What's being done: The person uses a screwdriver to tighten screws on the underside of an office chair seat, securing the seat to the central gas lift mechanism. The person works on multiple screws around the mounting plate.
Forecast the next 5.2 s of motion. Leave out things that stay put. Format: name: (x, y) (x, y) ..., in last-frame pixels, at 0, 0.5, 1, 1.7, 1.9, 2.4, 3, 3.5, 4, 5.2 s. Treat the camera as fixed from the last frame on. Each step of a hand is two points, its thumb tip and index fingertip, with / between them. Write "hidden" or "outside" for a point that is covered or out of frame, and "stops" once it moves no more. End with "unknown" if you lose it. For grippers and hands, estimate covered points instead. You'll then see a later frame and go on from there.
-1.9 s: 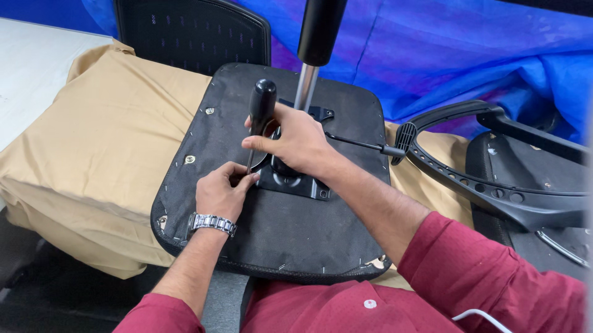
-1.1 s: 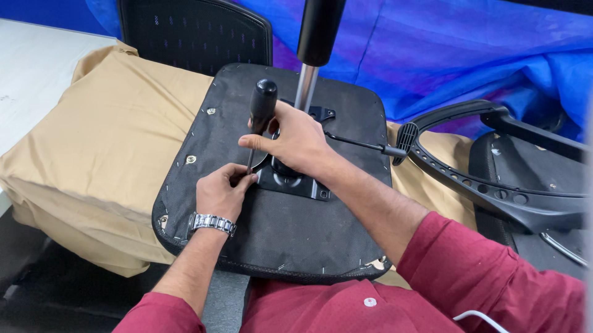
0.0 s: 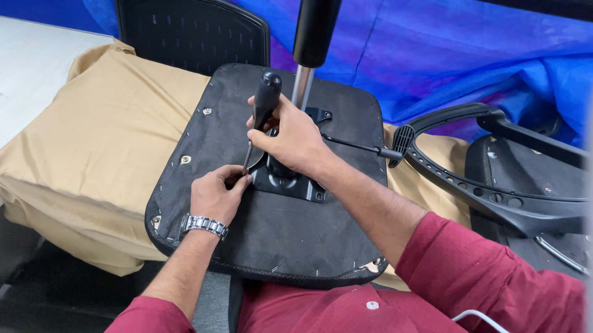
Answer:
right hand: (244, 134)/(253, 105) (243, 136)/(251, 100) (241, 135)/(251, 109) (243, 141)/(253, 113) (241, 138)/(248, 113) (242, 144)/(255, 122) (245, 139)/(252, 111) (250, 134)/(252, 98) (250, 137)/(258, 93) (245, 132)/(253, 97)

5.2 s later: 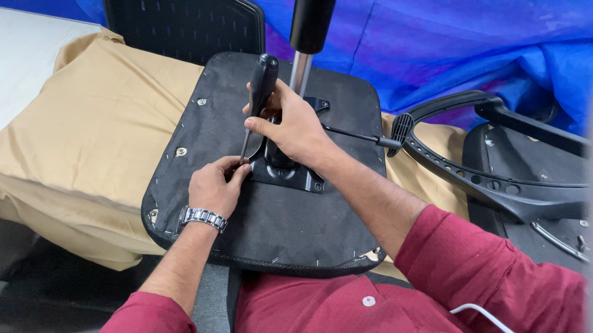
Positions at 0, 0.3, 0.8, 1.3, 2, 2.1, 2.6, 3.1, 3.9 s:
right hand: (241, 122)/(249, 86) (243, 135)/(252, 110) (242, 131)/(249, 98) (243, 128)/(247, 88) (241, 133)/(249, 99) (243, 135)/(249, 107) (244, 129)/(251, 93) (248, 122)/(253, 81) (248, 127)/(253, 96)

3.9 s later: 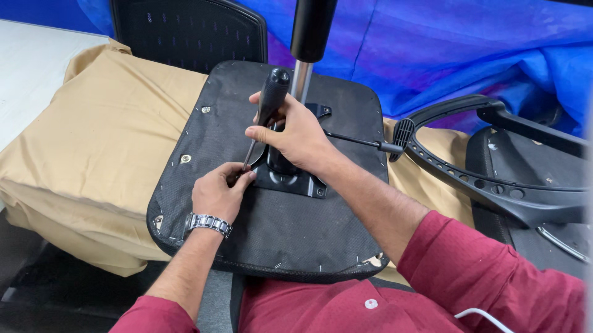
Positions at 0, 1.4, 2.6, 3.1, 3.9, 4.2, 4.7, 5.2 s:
black-handled screwdriver: (267, 110) (249, 105) (240, 105) (241, 104) (245, 107) (253, 109) (247, 110) (243, 106)
right hand: (249, 135)/(254, 104) (237, 129)/(244, 94) (230, 133)/(235, 102) (231, 129)/(233, 97) (233, 133)/(238, 98) (235, 133)/(238, 99) (234, 141)/(237, 107) (236, 133)/(241, 103)

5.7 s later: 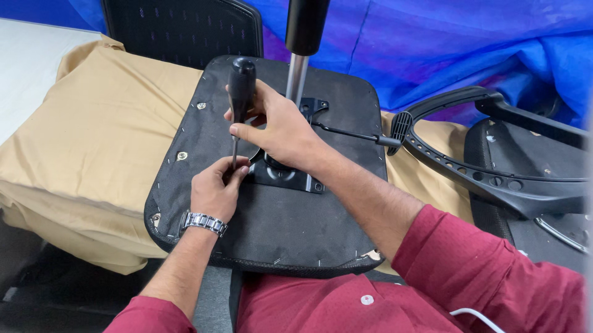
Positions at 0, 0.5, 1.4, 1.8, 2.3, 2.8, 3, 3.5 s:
black-handled screwdriver: (240, 102) (247, 99) (300, 123) (297, 181) (294, 186) (307, 194) (313, 204) (365, 217)
small metal screw: (233, 170) (242, 171) hidden hidden hidden (283, 195) (293, 203) (340, 214)
left hand: (245, 168)/(245, 162) (249, 174)/(247, 158) (244, 167)/(244, 160) (272, 186)/(273, 181) (274, 186)/(275, 183) (275, 193)/(277, 190) (288, 203)/(283, 203) (335, 223)/(330, 218)
right hand: (231, 130)/(230, 88) (237, 124)/(238, 81) (276, 129)/(276, 121) (275, 192)/(277, 186) (277, 198)/(276, 191) (289, 199)/(290, 192) (294, 206)/(293, 199) (347, 216)/(344, 210)

